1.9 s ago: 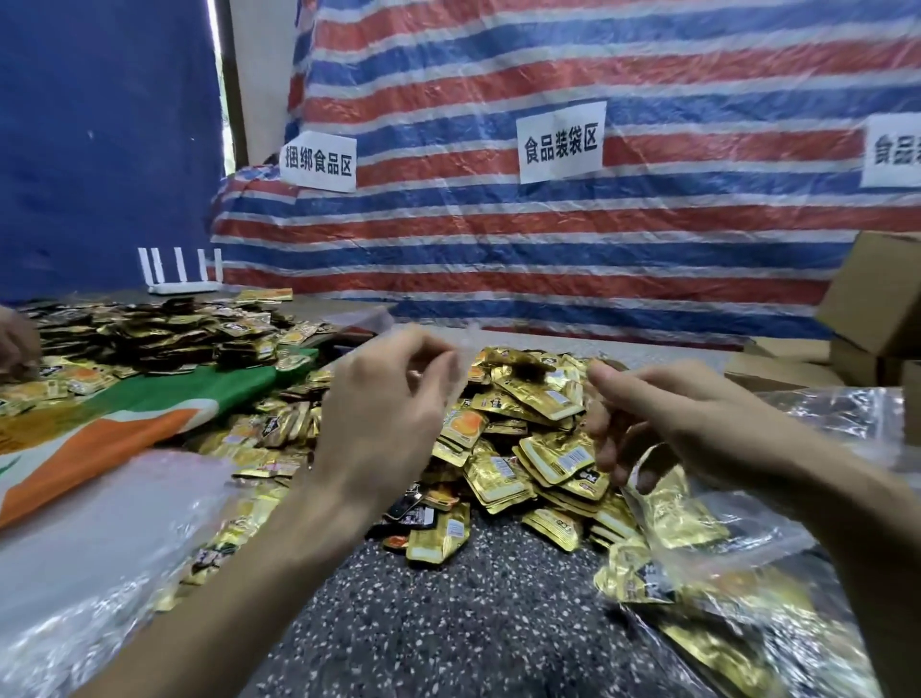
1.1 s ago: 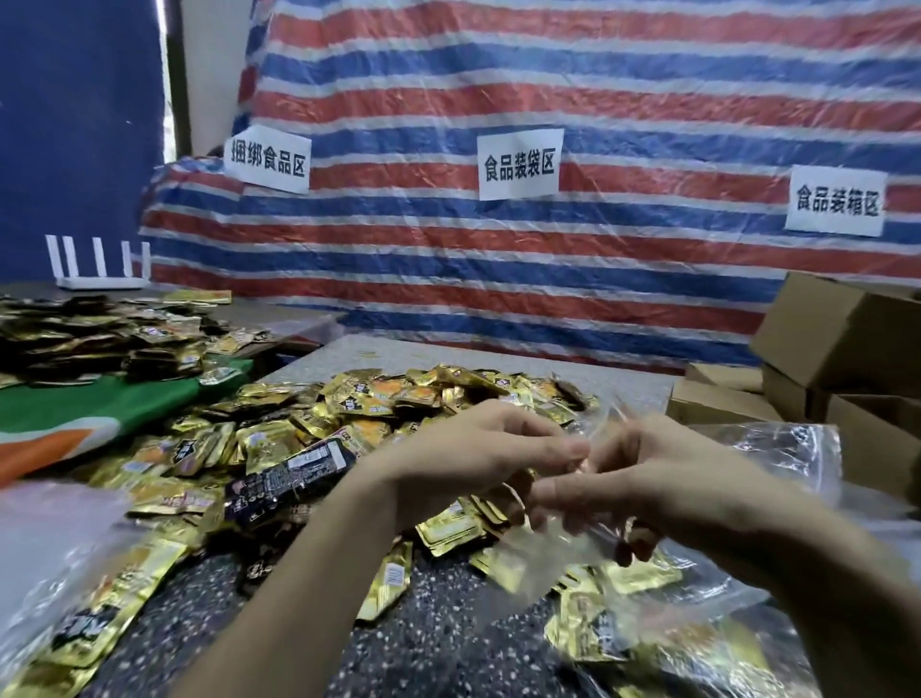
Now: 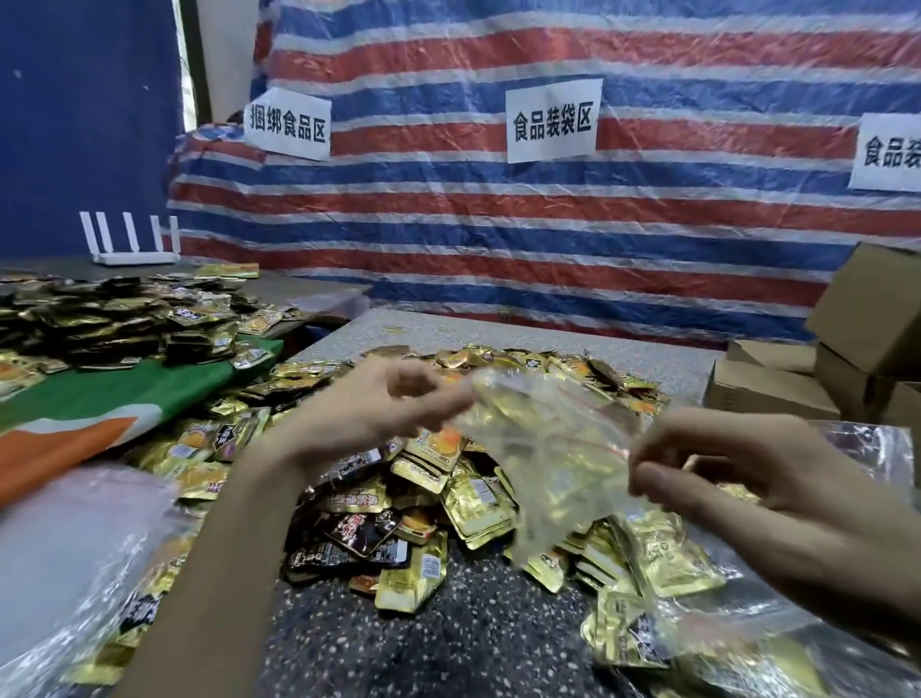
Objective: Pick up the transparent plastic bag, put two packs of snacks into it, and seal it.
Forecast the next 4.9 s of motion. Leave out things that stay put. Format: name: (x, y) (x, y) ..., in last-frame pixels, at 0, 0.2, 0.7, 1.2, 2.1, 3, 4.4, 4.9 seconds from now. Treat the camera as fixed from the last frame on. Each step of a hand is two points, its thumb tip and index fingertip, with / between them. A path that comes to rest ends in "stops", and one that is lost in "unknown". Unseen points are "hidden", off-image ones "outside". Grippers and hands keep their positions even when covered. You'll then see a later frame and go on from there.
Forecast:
transparent zip bag: (554, 453) (560, 508) (556, 530) (543, 578) (593, 601) (586, 576) (574, 561) (574, 573)
black snack pack: (343, 469) (343, 469) (361, 436) (499, 385) (552, 507) (532, 506) (616, 613) (605, 658)
gold snack pack: hidden hidden hidden hidden hidden hidden (434, 413) (525, 346)
left hand: (471, 405)/(460, 422) (409, 460)/(383, 416) (383, 478)/(355, 408) (526, 397)/(481, 296) (584, 508)/(592, 360) (503, 459)/(560, 318) (406, 380)/(421, 368) (457, 294)/(484, 286)
right hand: (634, 476)/(631, 499) (631, 494)/(630, 513) (625, 520)/(619, 540) (585, 563)/(580, 576) (620, 469)/(600, 482) (622, 476)/(606, 485) (665, 479)/(647, 476) (651, 482)/(641, 484)

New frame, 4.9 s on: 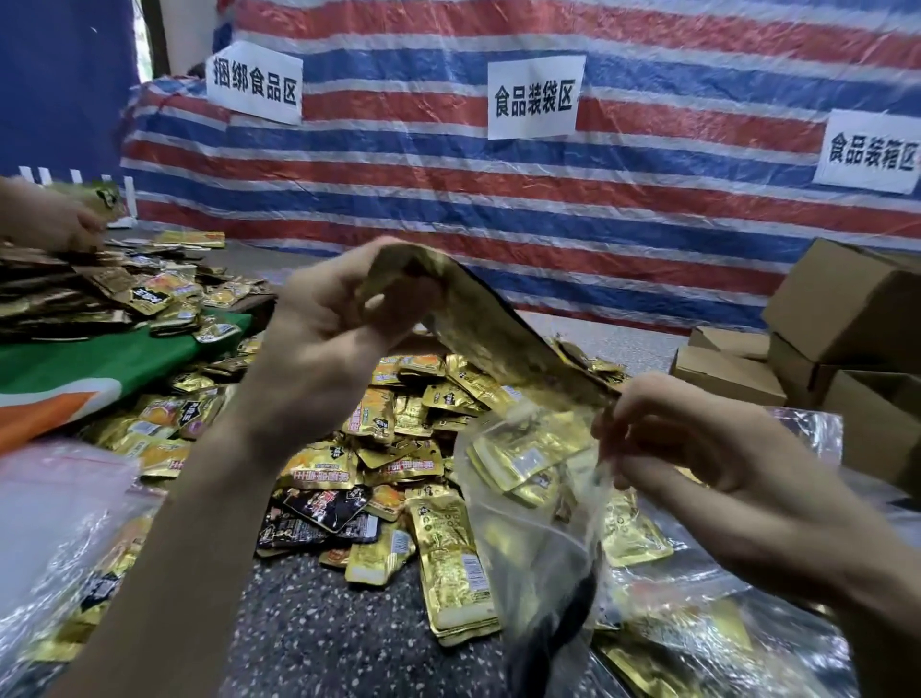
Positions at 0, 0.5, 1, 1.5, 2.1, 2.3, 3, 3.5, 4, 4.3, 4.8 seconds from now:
transparent zip bag: (535, 547) (537, 539) (537, 559) (533, 560) (533, 559) (542, 560) (555, 546) (547, 552) (542, 558) (540, 563) (538, 569)
black snack pack: (558, 626) (553, 610) (527, 610) (557, 595) (554, 615) (562, 617) (547, 581) (548, 585) stops
gold snack pack: (497, 331) (497, 389) (522, 581) (532, 596) (525, 607) (534, 609) (535, 608) (535, 615) (548, 611) (544, 617) (542, 622)
left hand: (430, 277)/(458, 270) (475, 356)/(505, 346) (554, 481)/(575, 473) (434, 458)/(534, 475) (443, 457)/(528, 478) (440, 443)/(516, 461) (463, 446)/(489, 421) (454, 440)/(455, 442) (514, 458)/(508, 452) (509, 473)/(504, 462) (501, 469)/(497, 462)
right hand: (610, 462)/(601, 465) (627, 463)/(613, 458) (631, 471)/(618, 473) (577, 498)/(624, 507) (565, 617)/(545, 552) (572, 581)/(593, 571) (708, 508)/(704, 490) (688, 485)/(687, 461) (524, 493)/(518, 452) (517, 474)/(522, 476) (516, 485)/(525, 478)

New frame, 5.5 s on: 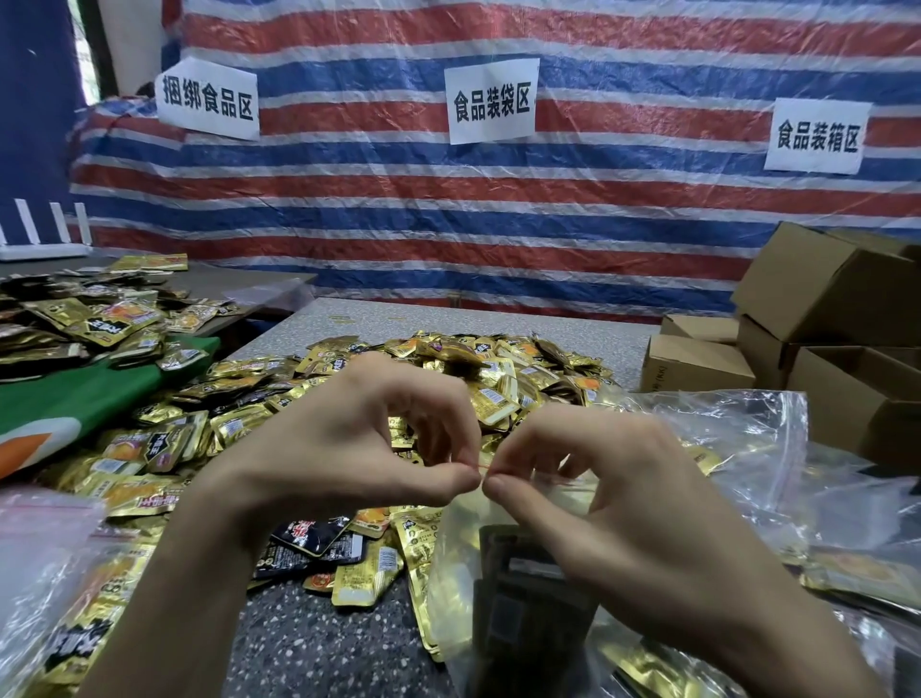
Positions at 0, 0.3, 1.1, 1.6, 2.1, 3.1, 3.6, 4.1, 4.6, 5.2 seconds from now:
transparent zip bag: (518, 583) (516, 586) (509, 582) (504, 573) (460, 563) (455, 598) (453, 572) (454, 579) (449, 586) (451, 586)
black snack pack: (532, 597) (530, 601) (524, 596) (513, 595) (457, 599) (469, 606) (467, 586) (470, 586) (465, 593) (464, 600)
gold snack pack: (527, 633) (526, 637) (519, 636) (507, 630) (453, 634) (441, 624) (436, 608) (445, 608) (439, 610) (427, 623)
left hand: (477, 481)/(471, 477) (491, 484)/(485, 490) (472, 483)/(462, 498) (476, 468)/(461, 485) (402, 460)/(394, 474) (539, 497)/(535, 493) (493, 480)/(487, 484) (497, 492)/(494, 497) (496, 499)/(489, 500) (502, 492)/(494, 490)
right hand: (483, 487)/(491, 481) (484, 493)/(490, 481) (507, 504)/(506, 491) (549, 490)/(549, 491) (594, 512)/(595, 516) (547, 512)/(546, 509) (541, 506)/(544, 498) (502, 505)/(518, 500) (516, 519)/(522, 511) (544, 515)/(558, 522)

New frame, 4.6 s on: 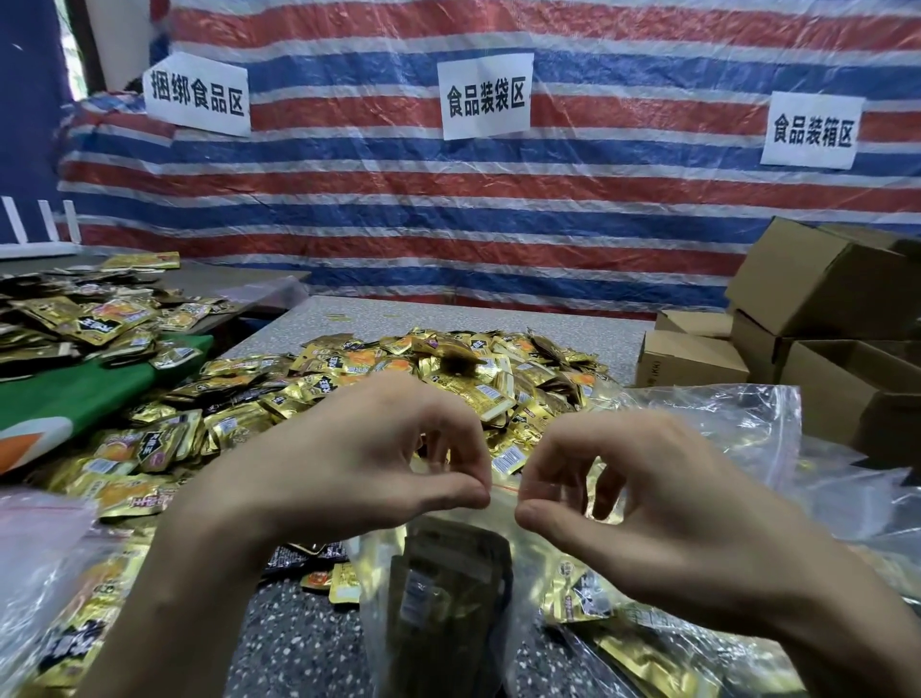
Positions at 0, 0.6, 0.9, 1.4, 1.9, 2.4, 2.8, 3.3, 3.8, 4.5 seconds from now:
transparent zip bag: (449, 590) (452, 591) (451, 600) (457, 601) (471, 600) (487, 593) (490, 587) (503, 592) (511, 599) (489, 607)
black snack pack: (466, 597) (466, 605) (465, 610) (468, 611) (489, 615) (498, 608) (505, 616) (517, 619) (526, 624) (499, 629)
gold snack pack: (439, 616) (426, 631) (430, 642) (445, 648) (451, 644) (469, 636) (490, 649) (512, 654) (530, 662) (502, 670)
left hand: (497, 498)/(490, 499) (504, 490)/(495, 488) (496, 501)/(487, 511) (483, 514)/(473, 506) (487, 513)/(478, 505) (474, 495)/(442, 501) (456, 487)/(439, 486) (491, 512)/(471, 510) (498, 512)/(497, 514) (498, 513)/(479, 522)
right hand: (519, 519)/(525, 511) (548, 514)/(563, 521) (555, 511)/(576, 516) (534, 514)/(550, 531) (507, 509)/(527, 513) (494, 540)/(509, 514) (518, 516)/(519, 505) (502, 506)/(478, 463) (510, 525)/(500, 511) (501, 532)/(495, 513)

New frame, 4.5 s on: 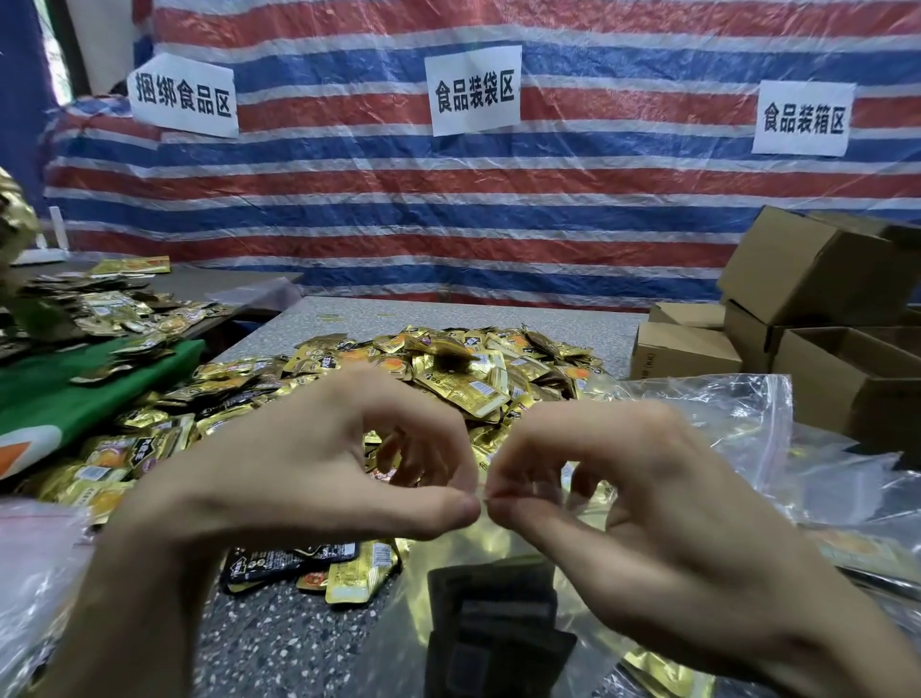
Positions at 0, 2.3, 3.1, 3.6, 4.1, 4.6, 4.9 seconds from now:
transparent zip bag: (482, 597) (472, 551) (485, 554) (694, 253) (700, 417) (733, 417) (733, 417)
black snack pack: (492, 619) (477, 587) (507, 606) hidden hidden hidden hidden
gold snack pack: (497, 659) (448, 614) (489, 626) (726, 284) hidden hidden hidden
left hand: (489, 503)/(472, 512) (375, 443)/(366, 444) (500, 420)/(509, 408) (557, 462)/(574, 413) (593, 436)/(585, 431) (587, 448)/(562, 451) (412, 625)/(412, 604)
right hand: (493, 521)/(487, 503) (577, 515)/(630, 540) (550, 511)/(558, 510) (707, 268)/(683, 265) (657, 393)/(688, 392) (506, 404)/(493, 402) (520, 417)/(501, 419)

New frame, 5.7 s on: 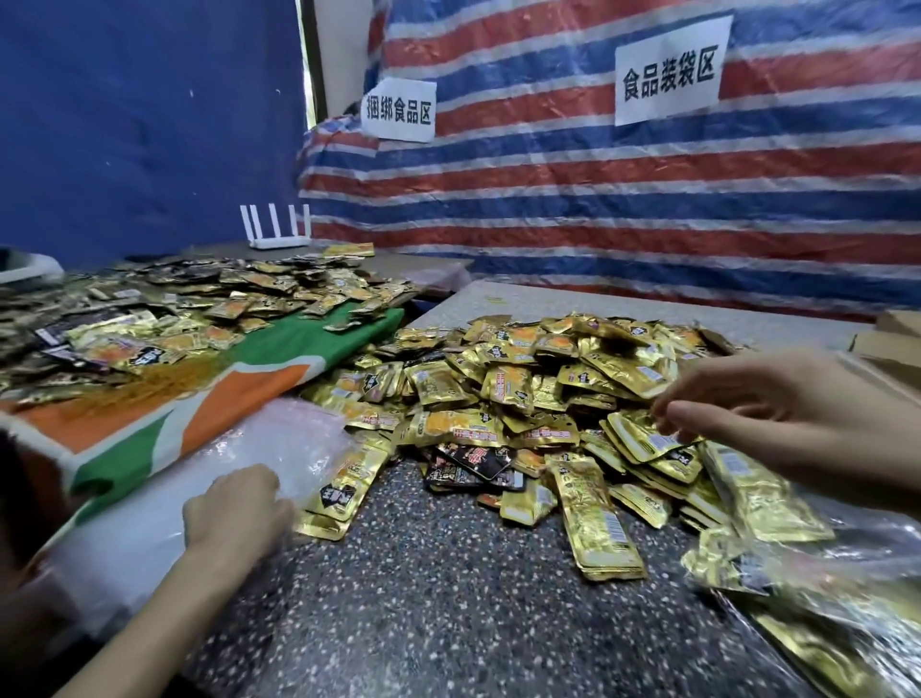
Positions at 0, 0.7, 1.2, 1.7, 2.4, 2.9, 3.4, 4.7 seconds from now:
transparent zip bag: (237, 482) (553, 355) (759, 410) (752, 394) (681, 389) (684, 405) (699, 405) (692, 378)
gold snack pack: (593, 518) (593, 518) (593, 518) (593, 518) (593, 518) (593, 518) (597, 525) (664, 358)
left hand: (284, 501)/(268, 511) (516, 378)/(523, 378) (706, 523)/(711, 512) (741, 354)/(723, 412) (716, 391)/(670, 389) (648, 359)/(633, 383) (603, 507)/(571, 455) (715, 335)/(647, 311)
right hand: (674, 411)/(648, 421) (703, 334)/(662, 394) (709, 439)/(709, 447) (728, 426)/(745, 433) (714, 415)/(709, 396) (743, 431)/(721, 424) (734, 437)/(718, 429) (687, 415)/(690, 404)

